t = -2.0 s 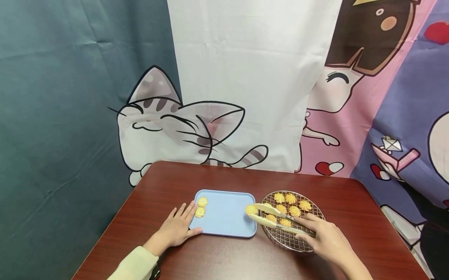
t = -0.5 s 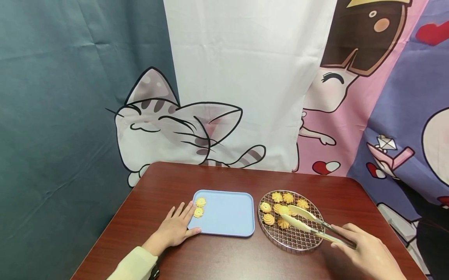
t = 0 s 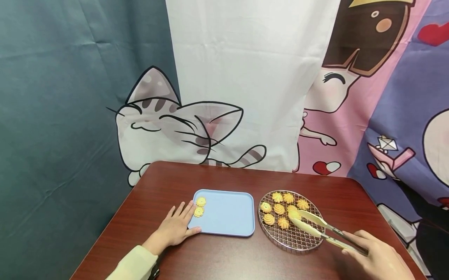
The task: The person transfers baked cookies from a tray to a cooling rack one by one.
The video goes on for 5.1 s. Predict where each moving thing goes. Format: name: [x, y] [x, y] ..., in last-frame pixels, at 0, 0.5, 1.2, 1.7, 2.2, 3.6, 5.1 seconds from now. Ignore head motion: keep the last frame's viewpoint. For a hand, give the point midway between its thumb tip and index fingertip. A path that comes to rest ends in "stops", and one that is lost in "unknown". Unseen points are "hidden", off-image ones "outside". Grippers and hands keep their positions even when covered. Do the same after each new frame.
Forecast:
metal tongs with yellow tips: [328, 232] [331, 235] [333, 238] [332, 239] [324, 233] [275, 219] [239, 219]
right hand: [342, 247] [345, 251] [345, 252] [344, 253] [337, 246] [281, 224] [247, 223]

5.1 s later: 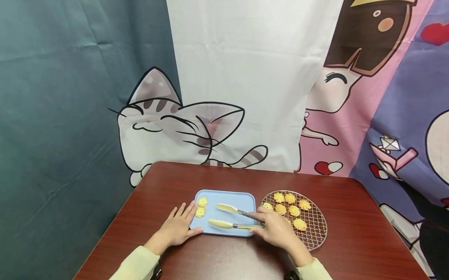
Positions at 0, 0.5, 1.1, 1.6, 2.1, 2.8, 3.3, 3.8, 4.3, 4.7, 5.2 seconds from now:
metal tongs with yellow tips: [241, 219] [234, 218] [231, 218] [230, 217] [231, 217] [228, 217] [228, 218] [237, 218] [244, 219] [252, 220] [261, 220]
pale yellow swirl cookie: [201, 212] [201, 212] [201, 212] [201, 212] [201, 212] [201, 212] [201, 213] [210, 213] [216, 213] [223, 212] [232, 212]
right hand: [248, 223] [240, 222] [235, 221] [234, 221] [236, 221] [232, 221] [232, 221] [243, 223] [251, 225] [257, 225] [269, 228]

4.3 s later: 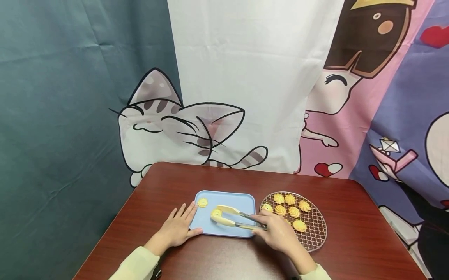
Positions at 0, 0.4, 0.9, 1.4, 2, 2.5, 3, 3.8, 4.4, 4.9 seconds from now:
metal tongs with yellow tips: [244, 220] [252, 221] [261, 221] [273, 224] [289, 226] [303, 229] [318, 232] [338, 234] stops
pale yellow swirl cookie: [216, 214] [223, 213] [232, 213] [242, 213] [256, 212] [270, 214] [284, 215] [306, 216] [310, 216] [310, 219]
right hand: [251, 226] [257, 226] [268, 229] [281, 232] [296, 234] [312, 239] [326, 245] [349, 248] [352, 245] [351, 245]

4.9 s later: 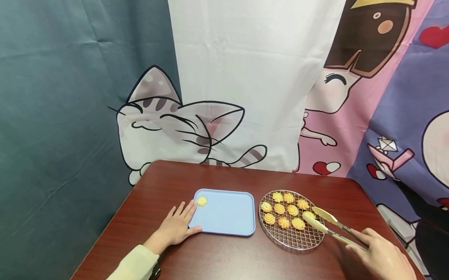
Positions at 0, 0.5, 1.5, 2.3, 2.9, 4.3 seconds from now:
metal tongs with yellow tips: [340, 231] [331, 226] [303, 220] [286, 216] [268, 213] [240, 208]
right hand: [349, 242] [340, 237] [312, 227] [292, 222] [274, 220] [244, 212]

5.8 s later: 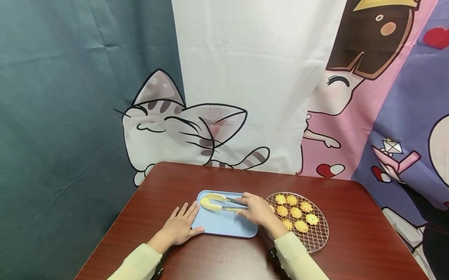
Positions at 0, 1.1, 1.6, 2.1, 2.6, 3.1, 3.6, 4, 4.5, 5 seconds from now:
metal tongs with yellow tips: [231, 205] [234, 204] [237, 205] [242, 206] [248, 206] [256, 208] [265, 211] [273, 215] [281, 221] [291, 226]
pale yellow swirl cookie: [205, 201] [207, 200] [210, 200] [214, 200] [220, 199] [227, 200] [236, 202] [242, 204] [249, 207] [258, 212]
right hand: [234, 208] [238, 207] [241, 208] [247, 210] [254, 211] [262, 214] [273, 219] [280, 223] [290, 228] [301, 234]

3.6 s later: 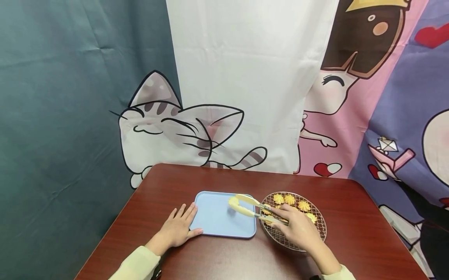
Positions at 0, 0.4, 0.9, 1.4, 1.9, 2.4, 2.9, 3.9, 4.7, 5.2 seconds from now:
metal tongs with yellow tips: [263, 211] [270, 215] [279, 220] [288, 225] [293, 232] [300, 238] [311, 245] [330, 254] [333, 257] [332, 251]
pale yellow swirl cookie: [234, 202] [240, 205] [247, 207] [255, 212] [260, 217] [267, 222] [276, 227] [294, 236] [295, 240] [295, 240]
right hand: [271, 219] [278, 223] [288, 228] [299, 233] [304, 242] [311, 250] [321, 259] [344, 268] [347, 269] [345, 265]

